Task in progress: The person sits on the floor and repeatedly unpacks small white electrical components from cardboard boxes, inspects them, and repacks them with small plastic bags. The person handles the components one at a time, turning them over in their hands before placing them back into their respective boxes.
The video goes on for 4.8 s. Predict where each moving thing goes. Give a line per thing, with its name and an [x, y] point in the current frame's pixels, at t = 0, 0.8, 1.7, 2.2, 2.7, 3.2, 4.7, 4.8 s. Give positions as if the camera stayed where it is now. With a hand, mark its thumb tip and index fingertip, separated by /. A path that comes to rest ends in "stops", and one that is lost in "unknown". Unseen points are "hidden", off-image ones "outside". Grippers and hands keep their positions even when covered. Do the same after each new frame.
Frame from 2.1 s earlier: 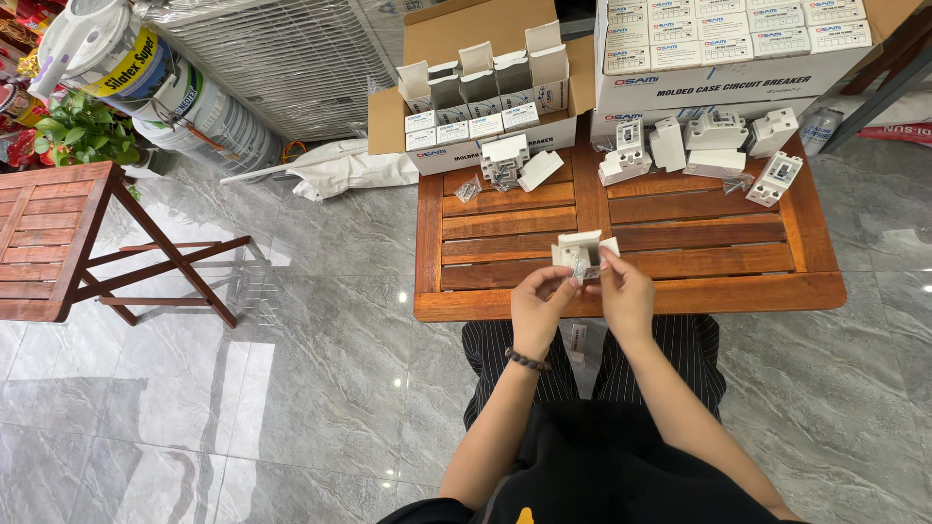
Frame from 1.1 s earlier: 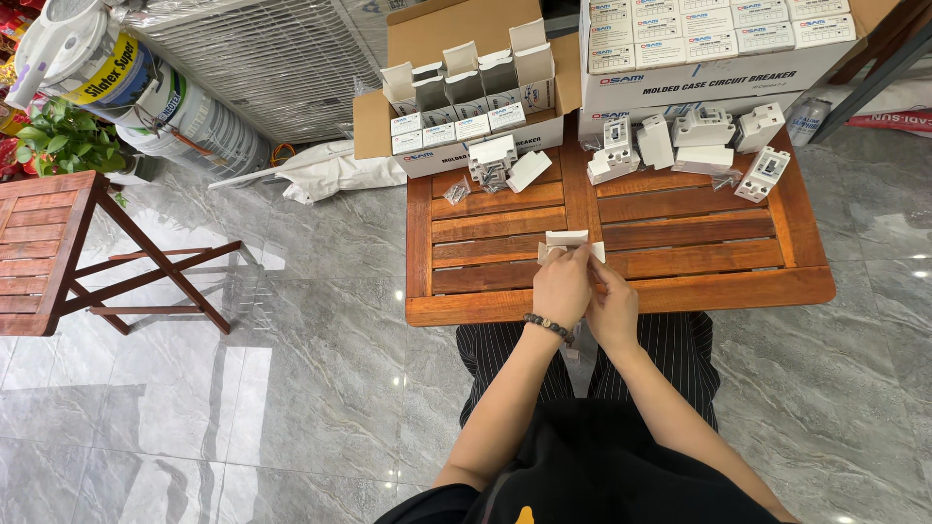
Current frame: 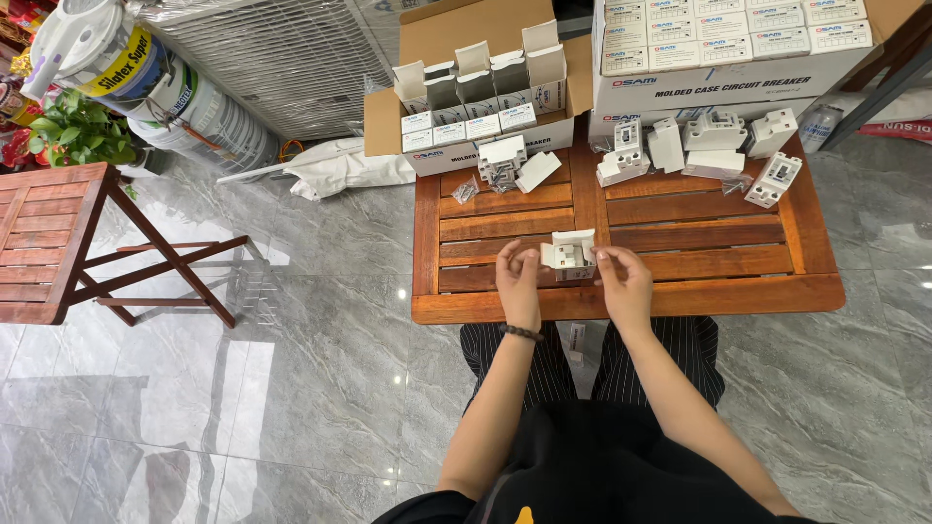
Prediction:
small white breaker box: [572, 256] [574, 261] [570, 259] [568, 261] [569, 261] [466, 102] [445, 119] [445, 119]
left hand: [531, 251]/[520, 242] [567, 274]/[570, 247] [565, 276]/[570, 263] [558, 280]/[571, 264] [549, 280]/[532, 235] [556, 281]/[546, 236] [559, 287]/[560, 265] [560, 286]/[562, 265]
right hand: [600, 252]/[594, 247] [590, 261]/[586, 241] [585, 258]/[595, 235] [567, 278]/[568, 255] [570, 271]/[558, 245] [470, 99]/[468, 66] [552, 101]/[551, 93] [553, 102]/[552, 93]

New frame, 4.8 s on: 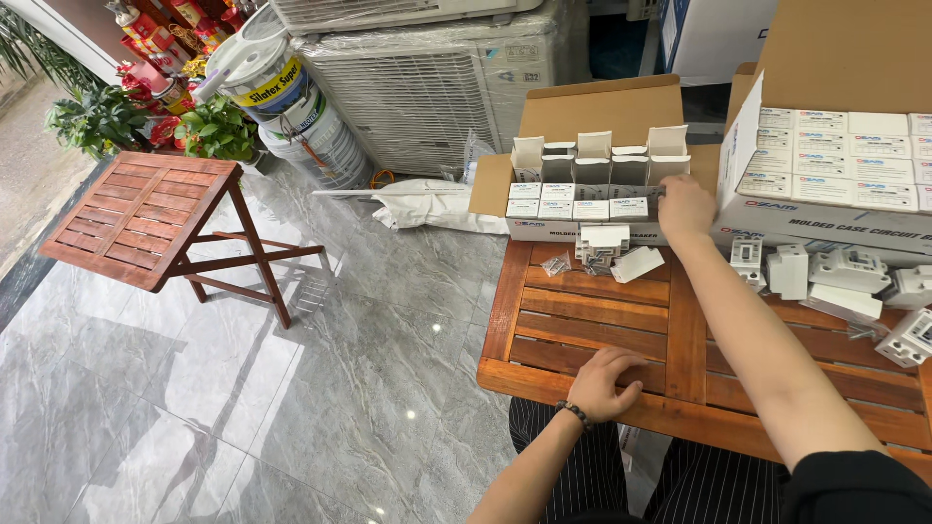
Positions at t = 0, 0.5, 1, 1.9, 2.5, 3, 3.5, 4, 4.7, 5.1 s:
small white breaker box: [668, 175] [685, 205] [676, 326] [695, 334] stops
white circuit breaker: [910, 338] [910, 338] [910, 338] [918, 345] [839, 372] [721, 424] [709, 443] [731, 438] [712, 430] [701, 441]
left hand: [641, 384]/[646, 362] [637, 380]/[641, 362] [633, 385]/[641, 372] [629, 383]/[635, 373] [634, 383]/[640, 370] [694, 439]/[691, 355] [699, 430]/[709, 412] [706, 449]/[719, 403] [701, 448]/[711, 398] [737, 465]/[710, 412]
right hand: [663, 196]/[663, 187] [673, 223]/[677, 223] [690, 337]/[696, 331] [898, 342]/[909, 354] [833, 393]/[872, 369] [709, 446]/[741, 403] [689, 453]/[715, 412] [713, 480]/[745, 392] [695, 453]/[728, 387] [687, 443]/[715, 404]

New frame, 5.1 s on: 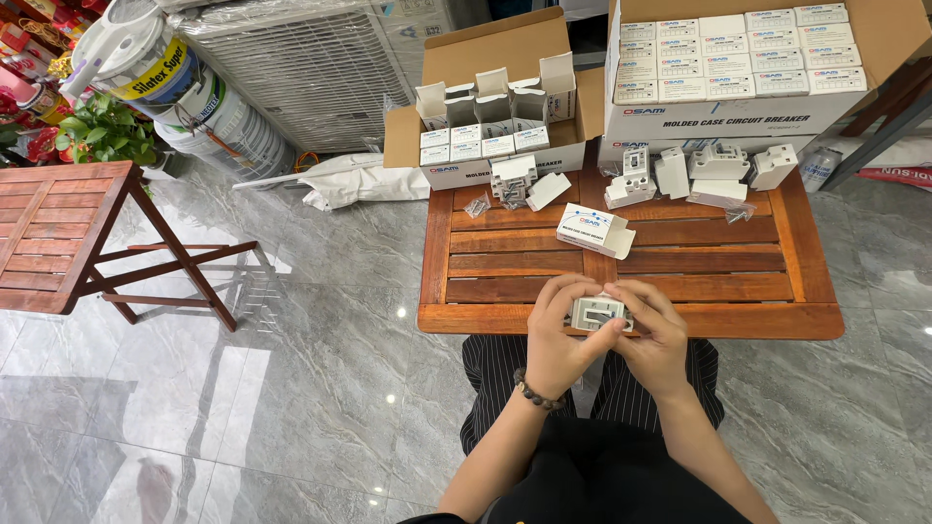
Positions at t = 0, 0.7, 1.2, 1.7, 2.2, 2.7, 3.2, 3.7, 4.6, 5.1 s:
white circuit breaker: [600, 314] [624, 298] [614, 299] [622, 306] [621, 308] [611, 308] [608, 306] [613, 308] stops
left hand: [623, 320]/[601, 286] [589, 313]/[601, 275] [573, 308]/[582, 270] [605, 329]/[602, 285] [612, 330]/[601, 279] [603, 329]/[585, 286] [610, 329]/[589, 288] [609, 322]/[593, 273] [609, 326]/[590, 278] [612, 331]/[592, 291]
right hand: [595, 324]/[611, 285] [625, 311]/[664, 278] [656, 310]/[659, 289] [663, 287]/[660, 280] [666, 289]/[660, 284] [696, 301]/[638, 282] [619, 314]/[617, 279] [642, 301]/[610, 308] [643, 313]/[629, 283] [664, 300]/[612, 279]

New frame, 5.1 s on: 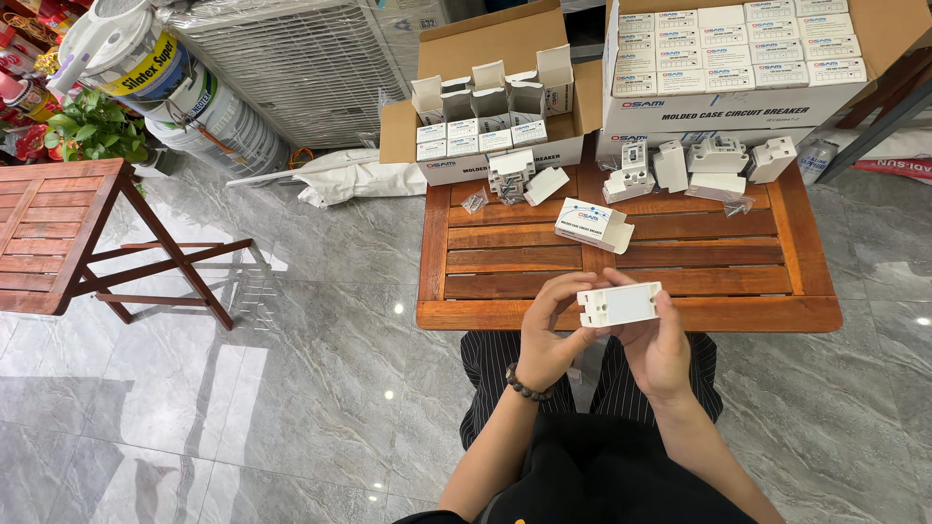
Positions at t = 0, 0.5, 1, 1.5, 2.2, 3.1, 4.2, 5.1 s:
small white breaker box: [590, 226] [590, 226] [590, 226] [590, 226] [590, 226] [586, 220] [590, 294] [590, 294]
white circuit breaker: [619, 304] [600, 305] [615, 301] [618, 301] [617, 304] [576, 285] [572, 274] [583, 281]
left hand: [611, 325]/[591, 285] [607, 323]/[590, 288] [604, 319]/[580, 273] [603, 316]/[588, 277] [598, 322]/[586, 283] [569, 307]/[543, 272] [576, 283]/[557, 258] [585, 292]/[583, 270]
right hand: [663, 293]/[611, 273] [637, 294]/[615, 265] [653, 295]/[607, 272] [664, 285]/[613, 277] [664, 295]/[638, 285] [623, 231]/[612, 222] [595, 295]/[602, 275] [585, 304]/[602, 272]

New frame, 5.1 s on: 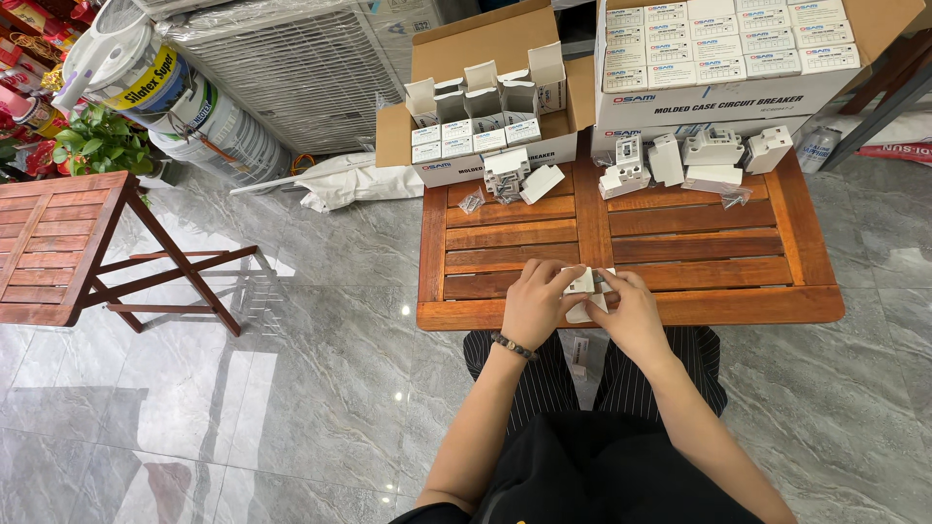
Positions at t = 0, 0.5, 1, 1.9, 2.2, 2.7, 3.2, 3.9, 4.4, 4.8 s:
small white breaker box: [588, 295] [587, 295] [585, 294] [587, 281] [599, 224] [599, 215] stops
white circuit breaker: [581, 282] [578, 282] [575, 281] [578, 273] [590, 217] [590, 207] stops
small clear bag of screws: [735, 196] [735, 196] [735, 196] [735, 196] [735, 196] [735, 196] [733, 199] [611, 301] [596, 292] [593, 311]
left hand: [584, 293]/[580, 271] [570, 292]/[575, 275] [570, 293]/[572, 287] [545, 293]/[518, 256] [536, 286]/[514, 256] [534, 288]/[526, 264] [537, 289]/[528, 265] [580, 296]/[593, 291] [591, 302]/[585, 306] [610, 319]/[590, 278]
right hand: [584, 305]/[601, 272] [585, 304]/[601, 270] [583, 296]/[591, 282] [588, 293]/[589, 265] [596, 237]/[603, 210] [669, 209]/[671, 200] [740, 197]/[736, 194] [608, 307]/[610, 287] [609, 304]/[612, 287] [604, 320]/[612, 283]

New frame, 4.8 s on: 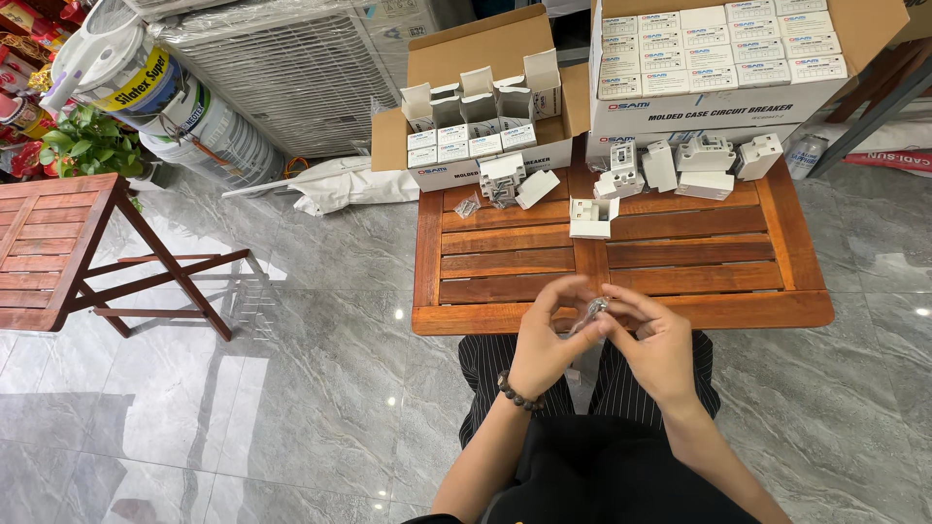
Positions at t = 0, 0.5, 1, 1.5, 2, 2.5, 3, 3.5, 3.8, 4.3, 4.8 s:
small white breaker box: [591, 218] [591, 218] [591, 218] [591, 218] [591, 218] [591, 218] [591, 218] [591, 218] [591, 218] [602, 251] [602, 292]
white circuit breaker: [584, 211] [584, 211] [584, 211] [584, 211] [584, 211] [584, 211] [584, 211] [584, 211] [584, 211] [596, 242] hidden
small clear bag of screws: [590, 314] [592, 314] [615, 320] [605, 324] [594, 324] [613, 315] [608, 267] [603, 227] [600, 206] [607, 243] hidden
left hand: [606, 322]/[586, 282] [576, 303]/[587, 300] [589, 339]/[605, 316] [598, 331]/[596, 326] [591, 327]/[586, 321] [606, 312]/[606, 302] [592, 207]/[592, 209] [583, 222]/[599, 218] [557, 208]/[556, 186] [571, 248]/[580, 240] [589, 277]/[578, 270]
right hand: [599, 323]/[608, 287] [610, 315]/[635, 275] [630, 304]/[646, 278] [608, 321]/[622, 291] [605, 325]/[616, 291] [621, 316]/[627, 299] [664, 315]/[664, 299] [653, 314]/[652, 301] [628, 274]/[634, 243] [633, 263]/[619, 233] [615, 284]/[619, 278]

